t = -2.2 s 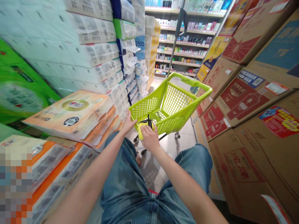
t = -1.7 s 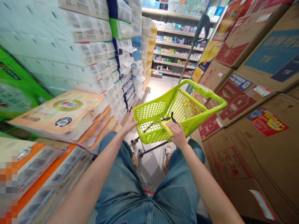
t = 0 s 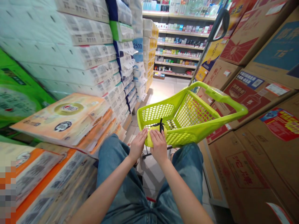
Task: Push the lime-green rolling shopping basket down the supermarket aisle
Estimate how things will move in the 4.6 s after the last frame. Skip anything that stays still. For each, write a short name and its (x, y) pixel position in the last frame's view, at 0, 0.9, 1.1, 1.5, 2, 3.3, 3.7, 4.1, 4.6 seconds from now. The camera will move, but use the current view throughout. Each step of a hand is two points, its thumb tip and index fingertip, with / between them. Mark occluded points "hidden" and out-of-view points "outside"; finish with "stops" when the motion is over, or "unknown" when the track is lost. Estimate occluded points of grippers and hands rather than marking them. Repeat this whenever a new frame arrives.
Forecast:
yellow cleaning cloth with black trim: (156, 134) (158, 135) (175, 132) (165, 133) (185, 130) (156, 137) (187, 129) (160, 137) (187, 129)
left hand: (143, 140)/(149, 130) (145, 141)/(150, 132) (143, 141)/(150, 132) (144, 141)/(150, 132) (144, 141)/(150, 133) (148, 144)/(150, 134) (150, 144)/(153, 135) (148, 142)/(152, 135) (146, 142)/(152, 135)
right hand: (154, 143)/(150, 131) (154, 144)/(149, 133) (177, 140)/(171, 129) (162, 143)/(158, 131) (184, 138)/(179, 128) (153, 148)/(148, 137) (186, 138)/(181, 127) (158, 147)/(153, 136) (184, 138)/(180, 127)

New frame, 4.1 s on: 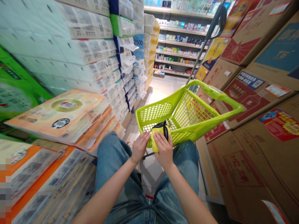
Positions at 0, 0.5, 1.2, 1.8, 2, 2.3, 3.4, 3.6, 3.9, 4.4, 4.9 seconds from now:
yellow cleaning cloth with black trim: (160, 136) (187, 128) (184, 129) (168, 135) (188, 128) (160, 136) (182, 131) (184, 131) (159, 137) (177, 132) (180, 131)
right hand: (158, 146)/(153, 135) (184, 137)/(180, 126) (182, 138)/(178, 128) (170, 144)/(165, 134) (185, 137)/(181, 127) (158, 147)/(153, 136) (182, 139)/(176, 129) (181, 139)/(176, 128) (156, 149)/(149, 137) (175, 141)/(170, 130) (181, 139)/(174, 129)

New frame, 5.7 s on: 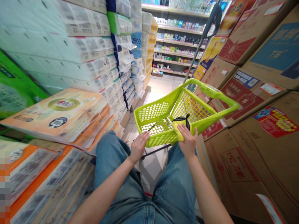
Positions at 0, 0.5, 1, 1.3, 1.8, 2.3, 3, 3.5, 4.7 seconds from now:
yellow cleaning cloth with black trim: (181, 129) (158, 135) (173, 132) (159, 135) (165, 134) (182, 128) (179, 129) (159, 136) (169, 133)
right hand: (181, 137)/(175, 127) (156, 147)/(148, 136) (171, 141)/(167, 130) (160, 147)/(152, 136) (163, 144)/(158, 133) (182, 136)/(176, 126) (180, 138)/(174, 128) (157, 147)/(150, 136) (166, 142)/(161, 131)

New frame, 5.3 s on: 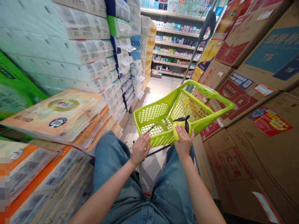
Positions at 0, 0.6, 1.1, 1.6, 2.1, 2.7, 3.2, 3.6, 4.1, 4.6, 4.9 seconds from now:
yellow cleaning cloth with black trim: (181, 128) (180, 128) (157, 136) (171, 133) (182, 127) (175, 130) (158, 135) (185, 127) (176, 129) (157, 135) (184, 127)
right hand: (178, 137)/(174, 127) (180, 137)/(174, 127) (157, 147)/(150, 137) (167, 141)/(162, 130) (183, 136)/(177, 126) (178, 138)/(172, 129) (159, 145)/(152, 135) (182, 135)/(177, 125) (178, 137)/(172, 128) (154, 145)/(148, 135) (184, 136)/(179, 126)

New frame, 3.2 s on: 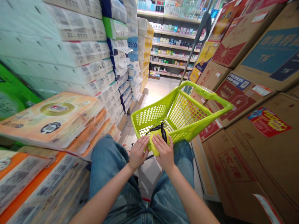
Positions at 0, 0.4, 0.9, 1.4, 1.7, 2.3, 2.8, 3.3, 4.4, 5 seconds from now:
yellow cleaning cloth with black trim: (157, 138) (184, 129) (175, 132) (156, 139) (183, 129) (172, 133) (156, 139) (174, 132) (169, 134) (157, 139)
right hand: (158, 149)/(150, 139) (181, 137)/(176, 128) (177, 140)/(171, 131) (153, 149)/(147, 139) (184, 139)/(178, 128) (174, 142)/(167, 132) (150, 149)/(146, 138) (173, 141)/(168, 130) (172, 143)/(165, 133) (158, 150)/(150, 140)

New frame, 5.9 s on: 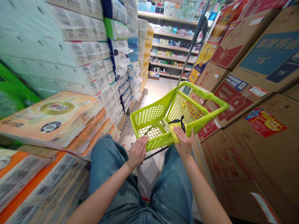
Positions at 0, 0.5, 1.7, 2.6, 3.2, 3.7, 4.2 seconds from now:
yellow cleaning cloth with black trim: (177, 130) (156, 138) (173, 133) (156, 139) (167, 136) (182, 129) (162, 137)
right hand: (177, 138)/(172, 129) (156, 150)/(148, 139) (171, 141)/(166, 131) (153, 150)/(147, 140) (165, 145)/(160, 134) (182, 136)/(177, 128) (164, 146)/(157, 138)

